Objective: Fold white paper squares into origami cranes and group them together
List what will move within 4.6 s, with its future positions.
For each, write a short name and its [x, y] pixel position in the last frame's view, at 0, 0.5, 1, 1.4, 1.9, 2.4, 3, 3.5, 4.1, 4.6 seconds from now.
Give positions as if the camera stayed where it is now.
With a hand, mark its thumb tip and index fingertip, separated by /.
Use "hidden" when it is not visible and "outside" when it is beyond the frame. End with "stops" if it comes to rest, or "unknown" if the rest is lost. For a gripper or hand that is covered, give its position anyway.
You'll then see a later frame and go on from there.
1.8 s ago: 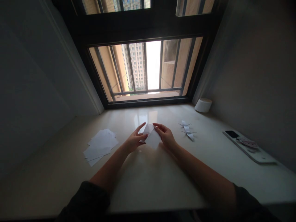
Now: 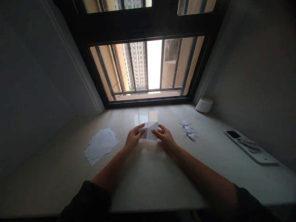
left hand: [146, 130]/[145, 124] [144, 130]/[144, 127] [147, 131]/[149, 129] [150, 134]/[149, 128] [148, 132]/[149, 129] [148, 132]/[149, 128] [148, 131]/[149, 128] [146, 130]/[148, 128] [143, 127]/[144, 126] [149, 132]/[150, 131]
right hand: [153, 131]/[153, 126] [152, 132]/[152, 128] [152, 132]/[151, 131] [151, 132]/[151, 131] [150, 135]/[151, 125] [150, 134]/[149, 128] [150, 135]/[148, 129] [150, 135]/[147, 129] [150, 134]/[150, 135] [157, 127]/[156, 125]

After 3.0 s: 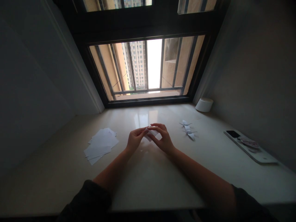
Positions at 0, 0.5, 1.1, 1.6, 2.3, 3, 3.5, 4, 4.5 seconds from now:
left hand: [148, 131]/[149, 128] [146, 130]/[148, 128] [143, 127]/[144, 126] [149, 132]/[150, 131] [150, 133]/[151, 130] [149, 132]/[150, 131] [150, 133]/[151, 132] [151, 134]/[152, 135] [152, 136]/[152, 136]
right hand: [150, 135]/[148, 128] [150, 135]/[147, 129] [150, 133]/[150, 134] [157, 127]/[156, 124] [154, 129]/[153, 126] [153, 130]/[152, 131] [153, 130]/[152, 131] [152, 132]/[152, 134] [155, 130]/[155, 135]

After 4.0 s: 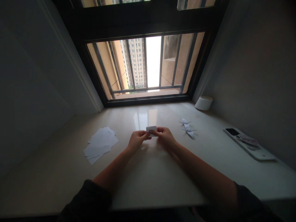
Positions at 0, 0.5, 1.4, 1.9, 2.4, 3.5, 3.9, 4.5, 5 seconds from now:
white folded paper square: [151, 130] [152, 132] [153, 130] [150, 128] [148, 125] [149, 126] stops
left hand: [151, 133]/[152, 134] [152, 134]/[152, 135] [151, 134]/[151, 137] [150, 132]/[151, 135] [149, 130]/[150, 132] [151, 132]/[151, 134] [149, 131]/[149, 134] [147, 129]/[147, 133] [143, 126]/[141, 132]
right hand: [152, 131]/[152, 132] [155, 128]/[155, 134] [156, 126]/[156, 132] [154, 127]/[154, 127] [151, 130]/[150, 130] [152, 128]/[153, 132] [153, 128]/[153, 132] [149, 133]/[149, 135] [147, 135]/[149, 137]

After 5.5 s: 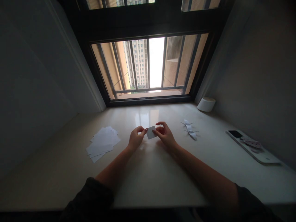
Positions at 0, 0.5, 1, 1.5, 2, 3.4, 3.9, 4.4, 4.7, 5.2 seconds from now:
white folded paper square: [151, 132] [151, 126] stops
left hand: [148, 129]/[145, 134] [149, 130]/[149, 125] [148, 129]/[149, 125] [148, 129]/[148, 126] [152, 132]/[152, 128] [147, 128]/[147, 128] stops

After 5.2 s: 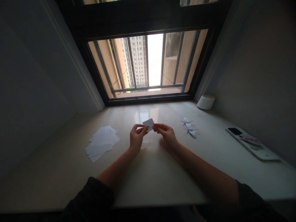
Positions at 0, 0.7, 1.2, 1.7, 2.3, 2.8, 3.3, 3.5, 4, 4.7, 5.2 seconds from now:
left hand: [148, 127]/[144, 127] [151, 130]/[148, 127] [151, 129]/[149, 127] [151, 129]/[149, 127] [148, 127]/[147, 125] [150, 129]/[147, 125] [147, 128]/[147, 125] [144, 128]/[146, 123] [146, 127]/[145, 120] [149, 128]/[149, 125] [149, 129]/[149, 126]
right hand: [154, 128]/[154, 125] [156, 127]/[157, 124] [152, 130]/[153, 130] [152, 130]/[153, 131] [154, 128]/[152, 129] [154, 129]/[152, 131] [154, 129]/[152, 131] [153, 129]/[154, 126] [151, 133]/[148, 129] [154, 128]/[152, 126] [155, 127]/[154, 129]

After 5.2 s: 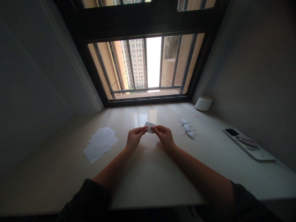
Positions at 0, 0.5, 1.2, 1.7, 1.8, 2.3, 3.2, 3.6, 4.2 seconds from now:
right hand: [153, 129]/[152, 130] [152, 129]/[152, 130] [152, 129]/[153, 131] [153, 129]/[153, 131] [153, 129]/[153, 130] [152, 129]/[153, 130] [152, 131]/[157, 130] stops

